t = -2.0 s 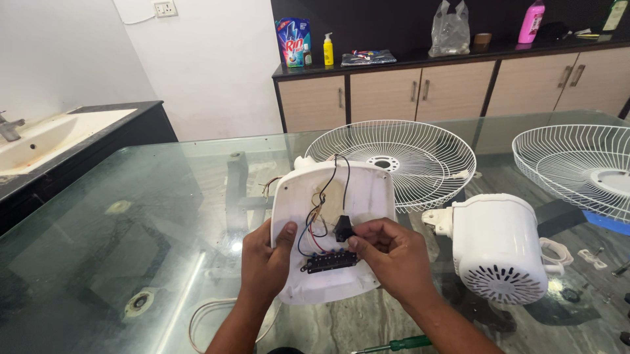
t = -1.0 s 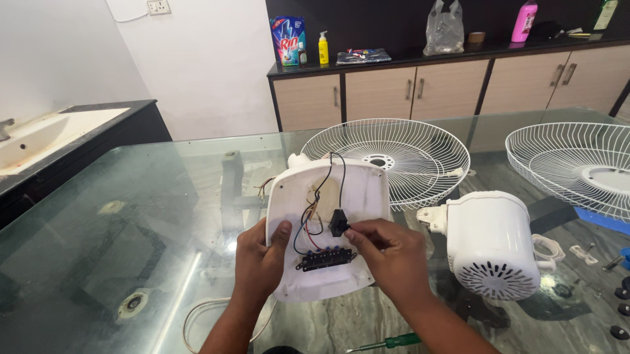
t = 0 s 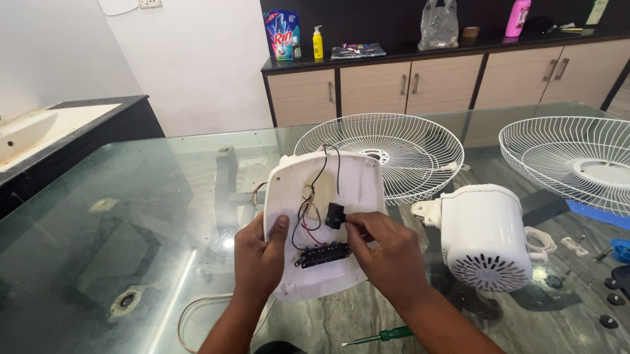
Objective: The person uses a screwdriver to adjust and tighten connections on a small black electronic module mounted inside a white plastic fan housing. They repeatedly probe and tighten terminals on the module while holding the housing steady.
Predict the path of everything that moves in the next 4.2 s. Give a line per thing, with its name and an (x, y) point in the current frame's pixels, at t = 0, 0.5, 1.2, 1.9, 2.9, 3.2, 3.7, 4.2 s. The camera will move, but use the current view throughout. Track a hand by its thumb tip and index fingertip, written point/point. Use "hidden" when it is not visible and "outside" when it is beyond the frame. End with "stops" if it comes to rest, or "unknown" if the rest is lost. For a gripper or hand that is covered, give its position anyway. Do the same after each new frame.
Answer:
green-handled screwdriver: (379, 336) (379, 336) (379, 336) (379, 336) (379, 336) (377, 339) (443, 314) (438, 255)
left hand: (285, 214)/(289, 223) (287, 217)/(288, 223) (289, 217)/(291, 222) (289, 218)/(289, 219) (283, 218)/(282, 219) (279, 217)/(281, 218) (287, 217)/(261, 200) (283, 214)/(265, 200)
right hand: (349, 228)/(351, 218) (346, 223)/(353, 222) (346, 222)/(352, 221) (347, 223)/(355, 218) (404, 313)/(408, 296) (398, 350)/(399, 333) (439, 317)/(440, 300) (416, 257)/(428, 250)

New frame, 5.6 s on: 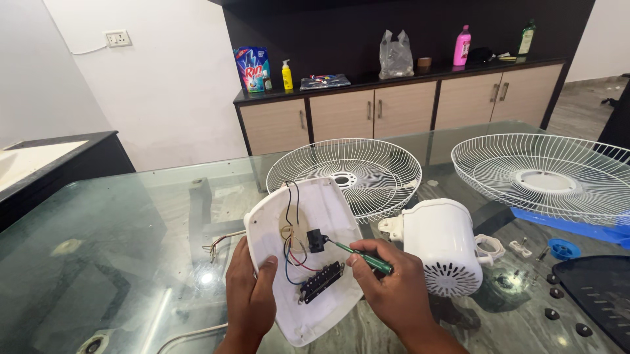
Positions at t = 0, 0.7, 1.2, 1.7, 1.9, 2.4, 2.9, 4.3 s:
left hand: (270, 258)/(272, 240) (275, 269)/(275, 245) (276, 273)/(277, 245) (275, 276)/(273, 243) (276, 277)/(276, 245) (276, 276)/(277, 242) (275, 276)/(278, 246) (275, 281)/(278, 244)
right hand: (353, 259)/(354, 247) (354, 255)/(354, 244) (358, 258)/(366, 246) (357, 263)/(365, 248) (359, 256)/(369, 254) (358, 258)/(369, 256) (357, 261)/(370, 250) (357, 264)/(366, 254)

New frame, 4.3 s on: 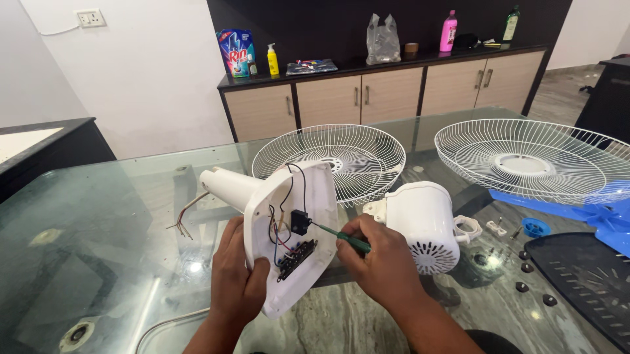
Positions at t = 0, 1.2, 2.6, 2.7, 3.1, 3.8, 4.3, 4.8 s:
left hand: (259, 261)/(262, 225) (258, 257)/(259, 217) (258, 260)/(263, 218) (259, 259)/(264, 220) (258, 261)/(264, 225) (252, 258)/(255, 213) (250, 258)/(258, 221) (247, 259)/(255, 228)

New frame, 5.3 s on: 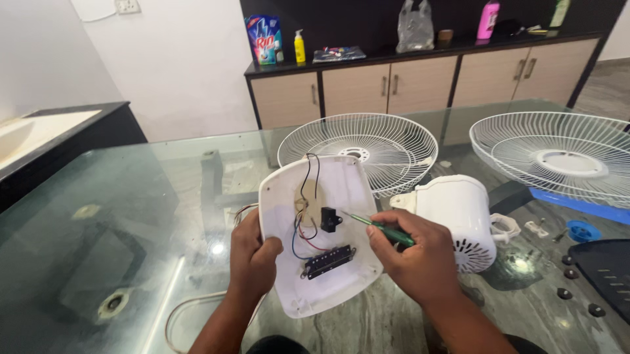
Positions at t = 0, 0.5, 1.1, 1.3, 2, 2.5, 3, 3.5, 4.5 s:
green-handled screwdriver: (377, 226) (373, 233) (372, 235) (372, 235) (368, 236) stops
left hand: (273, 246)/(282, 226) (272, 246)/(280, 227) (274, 246)/(282, 228) (273, 248)/(281, 224) (276, 250)/(285, 209) (278, 250)/(288, 212) (277, 250)/(288, 217) (277, 250)/(283, 208) (273, 247)/(279, 214)
right hand: (371, 232)/(376, 219) (369, 241)/(367, 224) (366, 243)/(367, 227) (367, 242)/(366, 226) (363, 243)/(368, 230) (363, 237)/(362, 236) (362, 237)/(364, 232) (359, 243)/(365, 233) (365, 240)/(368, 233)

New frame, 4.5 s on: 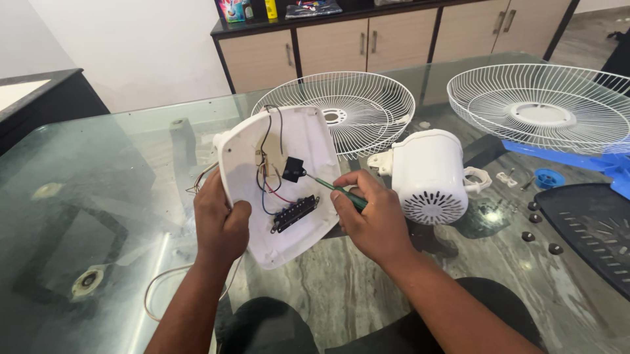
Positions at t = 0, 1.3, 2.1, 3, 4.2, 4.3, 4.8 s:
green-handled screwdriver: (337, 190) (326, 216) (464, 177) (419, 259) (430, 250) (429, 232) (378, 188)
left hand: (240, 207)/(244, 172) (234, 206)/(237, 179) (239, 206)/(236, 190) (234, 207)/(234, 184) (237, 206)/(237, 187) (238, 209)/(237, 187) (231, 199)/(230, 188)
right hand: (335, 193)/(339, 186) (307, 213)/(310, 216) (432, 184)/(449, 149) (415, 272)/(416, 261) (408, 276)/(407, 259) (409, 266)/(414, 236) (359, 177)/(362, 170)

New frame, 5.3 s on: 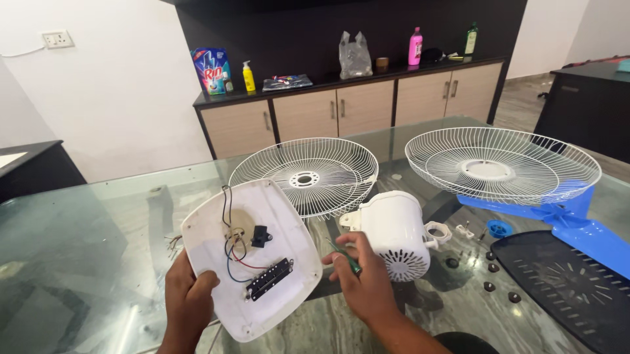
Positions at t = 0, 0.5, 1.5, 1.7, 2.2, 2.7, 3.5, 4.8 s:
green-handled screwdriver: (345, 259) (347, 268) (331, 269) (334, 265) (419, 238) (344, 269) (318, 271) (323, 266)
left hand: (209, 277)/(213, 261) (209, 279)/(213, 266) (209, 281)/(213, 269) (213, 281)/(213, 266) (209, 278)/(212, 266) (210, 279)/(213, 268) (218, 283)/(223, 258) (222, 291)/(232, 249)
right hand: (337, 255)/(338, 243) (330, 261)/(327, 265) (324, 272)/(331, 262) (326, 268)/(335, 258) (405, 225)/(420, 204) (329, 264)/(327, 250) (310, 275)/(313, 252) (320, 259)/(311, 260)

